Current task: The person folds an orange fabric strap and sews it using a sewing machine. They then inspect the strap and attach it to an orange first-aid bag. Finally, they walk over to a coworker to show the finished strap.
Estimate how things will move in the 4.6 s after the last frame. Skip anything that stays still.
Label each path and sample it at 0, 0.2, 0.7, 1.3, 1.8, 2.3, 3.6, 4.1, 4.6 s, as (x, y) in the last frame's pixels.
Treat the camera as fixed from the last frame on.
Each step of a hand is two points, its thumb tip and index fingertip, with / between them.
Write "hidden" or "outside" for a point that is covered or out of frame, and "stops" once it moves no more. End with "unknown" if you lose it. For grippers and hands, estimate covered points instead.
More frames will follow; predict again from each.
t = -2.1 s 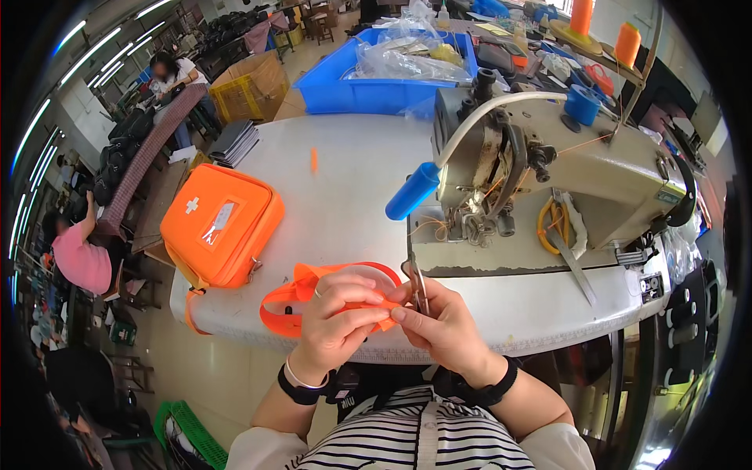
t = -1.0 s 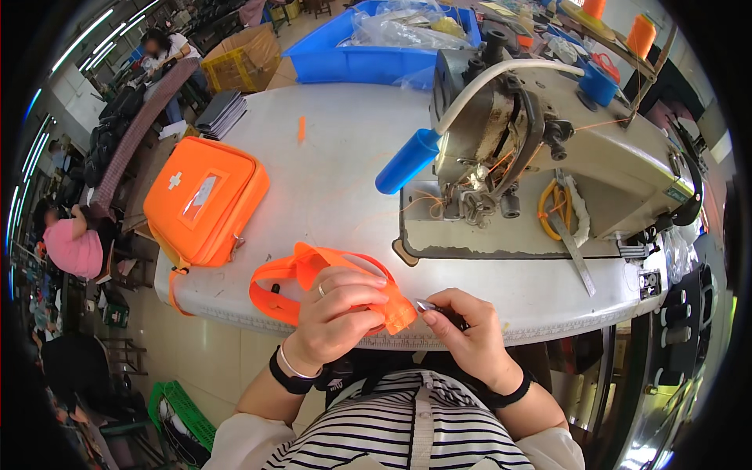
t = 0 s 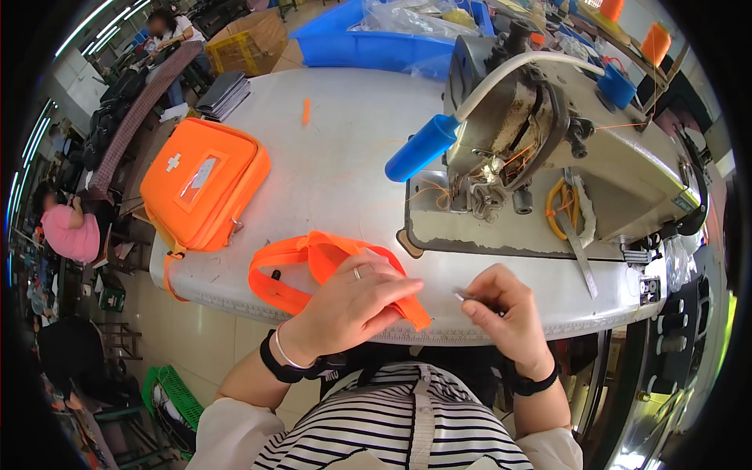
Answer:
orange fabric strap loop: (329, 274) (324, 272) (359, 320) (385, 373) (418, 374) (399, 362) (380, 332) (387, 339) (373, 347)
metal thread snips: (478, 303) (517, 273) (522, 265) stops
left hand: (394, 309)/(411, 290) (379, 281)/(392, 265) (344, 257)/(368, 241) (371, 330)/(371, 296) (371, 340)/(392, 323) (362, 339)/(380, 311) (324, 321)/(349, 285) (346, 311)/(367, 300) (316, 297)/(343, 271)
right hand: (460, 310)/(474, 295) (515, 273)/(530, 255) (370, 317)/(391, 272) (401, 343)/(392, 325) (442, 339)/(439, 340) (449, 333)/(441, 325) (431, 332)/(419, 327) (442, 325)/(429, 327) (427, 379)/(414, 335)

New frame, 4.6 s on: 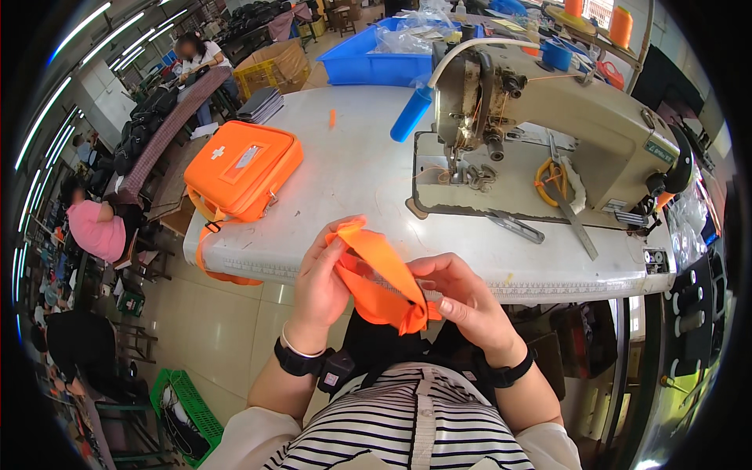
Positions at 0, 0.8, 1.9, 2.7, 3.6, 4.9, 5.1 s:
orange fabric strap loop: (382, 277) (409, 254) (388, 273) (429, 271) (443, 294) (436, 289) (436, 287)
left hand: (336, 234)/(359, 218) (315, 261)/(341, 216) (323, 230)/(325, 222) (369, 273)/(382, 239) (380, 279)/(382, 283) (353, 270)/(357, 272) (351, 267)/(357, 268)
right hand: (430, 302)/(418, 268) (471, 257)/(470, 244) (445, 291)/(441, 256) (495, 262)/(492, 248) (505, 280)/(509, 293) (504, 295)/(511, 288) (506, 294)/(510, 287)

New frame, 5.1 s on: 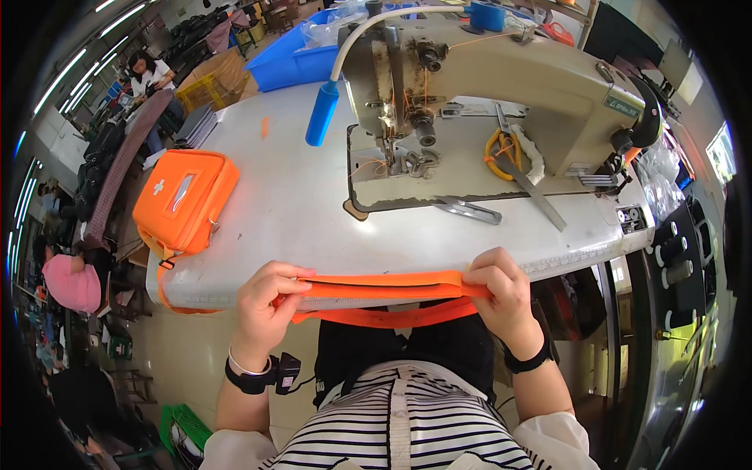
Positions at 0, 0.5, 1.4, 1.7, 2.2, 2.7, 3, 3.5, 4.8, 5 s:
orange fabric strap loop: (388, 293) (372, 290) (380, 304) (372, 311) (343, 335) (342, 344) (319, 357) (314, 324) (379, 211) (380, 206)
left hand: (297, 285)/(301, 287) (279, 281)/(281, 281) (312, 318)/(326, 283) (354, 299)/(369, 270) (346, 305)/(370, 312) (336, 313)/(359, 317) (305, 302)/(297, 287) (302, 281)/(317, 285) (365, 187)/(373, 174) (365, 187)/(382, 175)
right hand: (468, 285)/(470, 278) (457, 287)/(461, 283) (445, 279)/(449, 275) (399, 298)/(402, 294) (387, 296)/(378, 297) (376, 293)/(367, 296) (323, 323)/(316, 300) (339, 284)/(341, 275) (410, 188)/(421, 186) (406, 184)/(414, 184)

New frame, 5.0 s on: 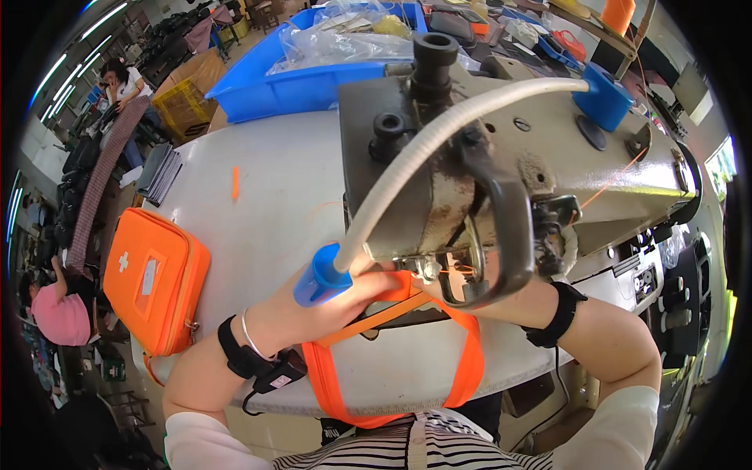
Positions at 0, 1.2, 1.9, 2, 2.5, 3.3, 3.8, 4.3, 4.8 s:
orange fabric strap loop: (390, 315) (388, 320) (385, 332) (389, 340) (388, 347) (398, 359) (397, 356) (391, 331) (392, 336)
left hand: (371, 291)/(393, 279) (372, 310)/(399, 295) (371, 316)/(389, 283) (370, 320)/(387, 283) (368, 302)/(373, 284) (382, 328)/(392, 283) (371, 326)/(371, 321) (405, 277)/(401, 277) (375, 269)/(368, 267)
right hand: (422, 283)/(430, 276) (457, 318)/(434, 304) (448, 308)/(439, 303) (438, 314)/(439, 300) (451, 315)/(429, 304) (463, 301)/(416, 287) (461, 302)/(440, 299) (457, 291)/(437, 290) (447, 295)/(434, 291)

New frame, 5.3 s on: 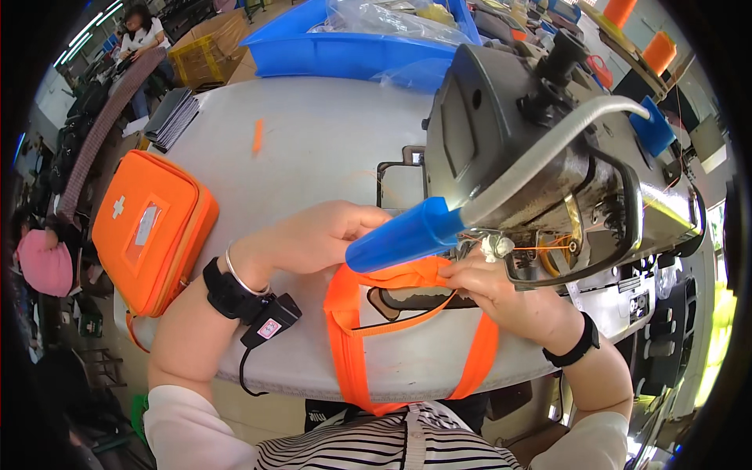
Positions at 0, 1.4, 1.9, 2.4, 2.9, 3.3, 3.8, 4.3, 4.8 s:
orange fabric strap loop: (405, 320) (400, 419) (375, 440) (395, 446) (427, 432) (407, 411) (378, 421) (379, 420) (396, 411)
left hand: (391, 257)/(401, 252) (345, 439)/(359, 418) (332, 455)/(334, 433) (372, 465)/(388, 422) (376, 440)/(402, 423) (357, 417)/(360, 390) (328, 425)/(338, 416) (326, 408)/(332, 408) (337, 407)/(350, 396)
right hand: (473, 286)/(458, 280) (477, 388)/(467, 392) (441, 422)/(441, 398) (441, 442)/(445, 436) (495, 422)/(488, 412) (463, 411)/(469, 407) (435, 410)/(435, 403) (438, 421)/(437, 418) (449, 405)/(449, 395)

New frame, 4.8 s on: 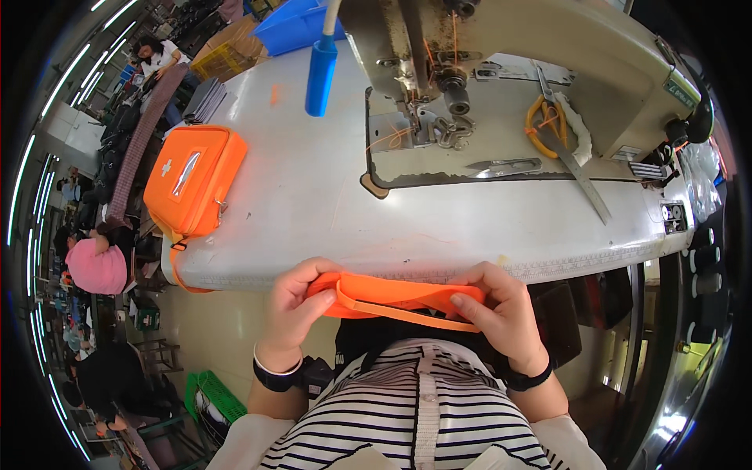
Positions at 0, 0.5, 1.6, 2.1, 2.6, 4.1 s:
orange fabric strap loop: (394, 297) (388, 307) (214, 346) (189, 414) (186, 390) (209, 364)
left hand: (333, 289)/(344, 274) (316, 281)/(316, 291) (188, 345)/(172, 333) (177, 410)/(133, 396) (182, 402)/(128, 382) (215, 386)/(144, 353)
right hand: (455, 298)/(454, 287) (455, 305)/(445, 299) (295, 384)/(265, 381) (229, 417)/(194, 403) (230, 389)/(168, 345) (245, 371)/(218, 343)

